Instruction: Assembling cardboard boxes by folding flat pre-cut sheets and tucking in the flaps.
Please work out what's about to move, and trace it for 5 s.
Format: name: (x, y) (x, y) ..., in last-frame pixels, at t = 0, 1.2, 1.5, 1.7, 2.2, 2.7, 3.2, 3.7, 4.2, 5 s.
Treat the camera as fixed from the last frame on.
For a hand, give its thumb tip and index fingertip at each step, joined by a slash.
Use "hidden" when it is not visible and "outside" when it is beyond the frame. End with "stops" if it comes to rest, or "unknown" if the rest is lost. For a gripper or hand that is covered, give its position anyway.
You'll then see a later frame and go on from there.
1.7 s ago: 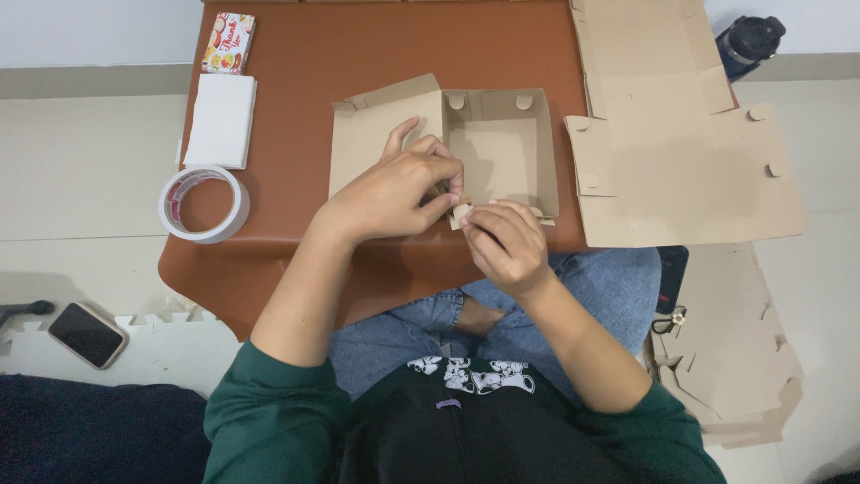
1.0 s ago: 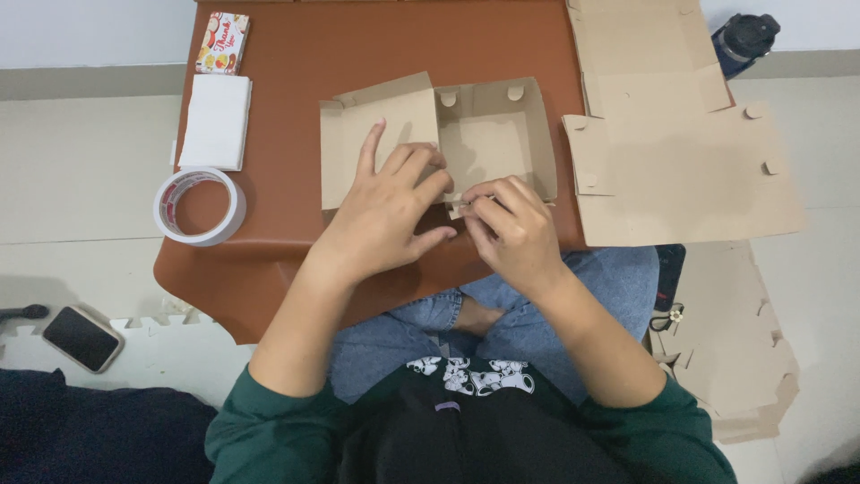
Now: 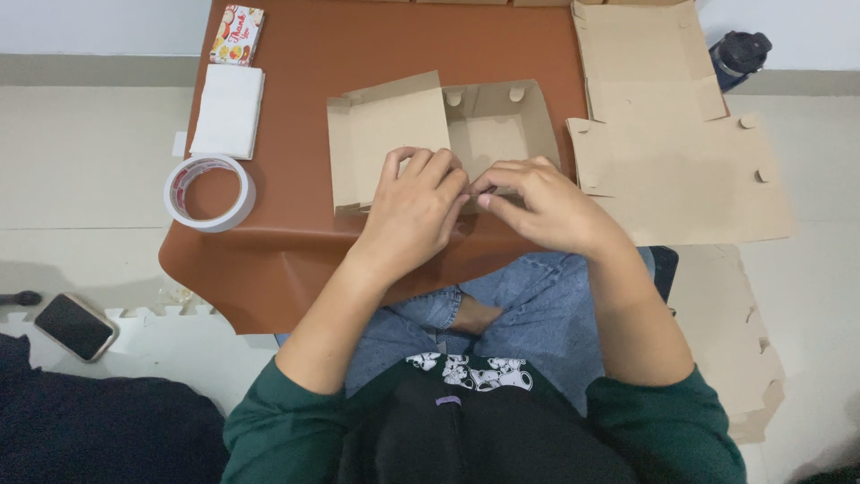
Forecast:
brown cardboard box with hinged lid: (445, 144) (468, 149) (468, 152) (470, 150) (470, 150) (473, 145) (467, 146) (467, 149) (467, 150) (496, 171)
left hand: (465, 198)/(458, 194) (387, 220)/(396, 214) (400, 218)/(407, 216) (402, 214)/(409, 214) (402, 215)/(407, 217) (424, 238)/(414, 213) (417, 222)/(412, 222) (422, 233)/(417, 233) (412, 232)/(414, 229) (430, 241)/(445, 232)
right hand: (487, 197)/(479, 204) (428, 220)/(433, 238) (420, 227)/(427, 243) (420, 225)/(429, 241) (416, 224)/(427, 239) (425, 210)/(428, 228) (435, 208)/(423, 204) (428, 214)/(416, 217) (435, 238)/(428, 230) (604, 226)/(595, 237)

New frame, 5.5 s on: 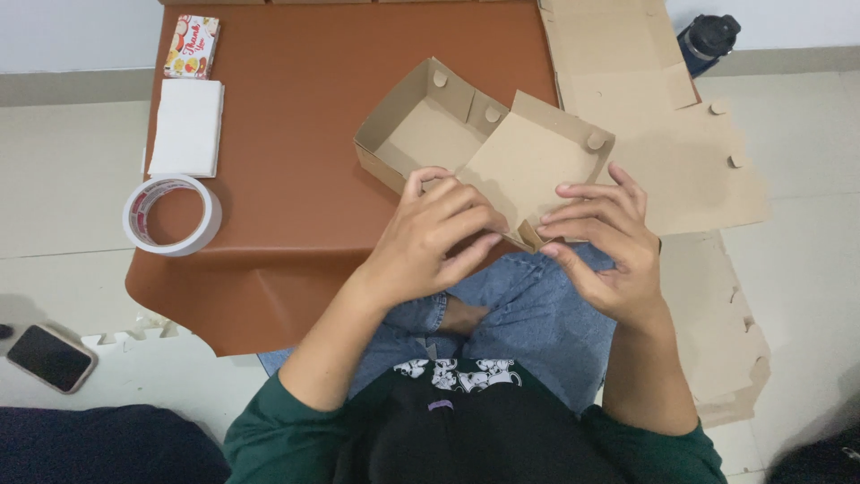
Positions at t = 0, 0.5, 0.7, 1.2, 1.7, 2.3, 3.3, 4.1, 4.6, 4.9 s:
brown cardboard box with hinged lid: (485, 151) (485, 154) (483, 153) (486, 153) (494, 144) (495, 143) (463, 124) (447, 118) (441, 130) (441, 130)
left hand: (493, 236)/(499, 229) (522, 261)/(523, 262) (524, 255)/(522, 263) (521, 256)/(516, 275) (524, 243)/(515, 258) (536, 242)/(540, 217) (386, 237)/(377, 216) (401, 215)/(406, 204) (228, 232)/(156, 200) (233, 234)/(164, 204)
right hand: (537, 251)/(543, 238) (551, 245)/(543, 237) (549, 246)/(539, 237) (547, 252)/(545, 249) (548, 244)/(547, 246) (556, 229)/(541, 222) (574, 98)/(563, 104) (453, 219)/(451, 213) (218, 196)/(200, 187) (228, 192)/(218, 184)

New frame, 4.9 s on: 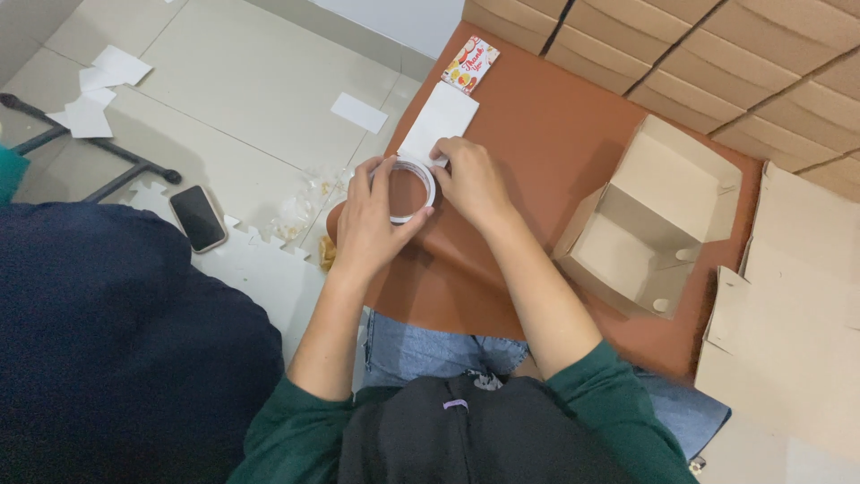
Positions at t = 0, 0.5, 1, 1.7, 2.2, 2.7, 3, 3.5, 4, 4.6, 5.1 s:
brown cardboard box with hinged lid: (649, 216) (649, 216) (649, 216) (649, 216) (649, 216) (649, 216) (649, 216) (653, 227) (634, 261) (637, 269) (634, 275)
white paper napkin: (438, 122) (442, 120) (441, 119) (554, 199) (661, 262) (633, 265) (635, 272) (635, 272) hidden hidden hidden
left hand: (430, 213)/(393, 159) (433, 210)/(395, 159) (432, 209)/(395, 157) (485, 206)/(469, 182) (598, 239)/(622, 221) (575, 229)/(587, 230) (655, 181)/(633, 160) (606, 193)/(612, 185) (581, 230)/(627, 206) (590, 293)/(621, 270) (563, 293)/(590, 279)
right hand: (438, 173)/(436, 162) (443, 165)/(439, 161) (435, 162)/(436, 156) (586, 233)/(581, 226) (681, 296)/(671, 289) (651, 279)/(658, 289) (771, 264)/(772, 256) (730, 263)/(735, 248) (714, 317)/(729, 269) (688, 340)/(701, 313) (690, 360)/(705, 340)

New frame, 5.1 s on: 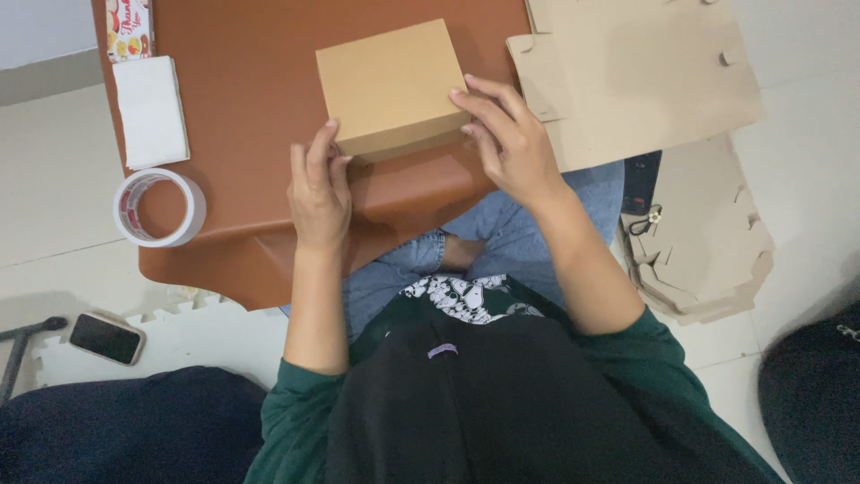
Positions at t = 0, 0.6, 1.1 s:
brown cardboard box with hinged lid: (394, 90) (392, 102) (456, 3)
left hand: (341, 156)/(328, 123) (348, 162)/(336, 140) (390, 71)/(377, 39)
right hand: (475, 125)/(455, 96) (463, 138)/(457, 104) (541, 44)/outside

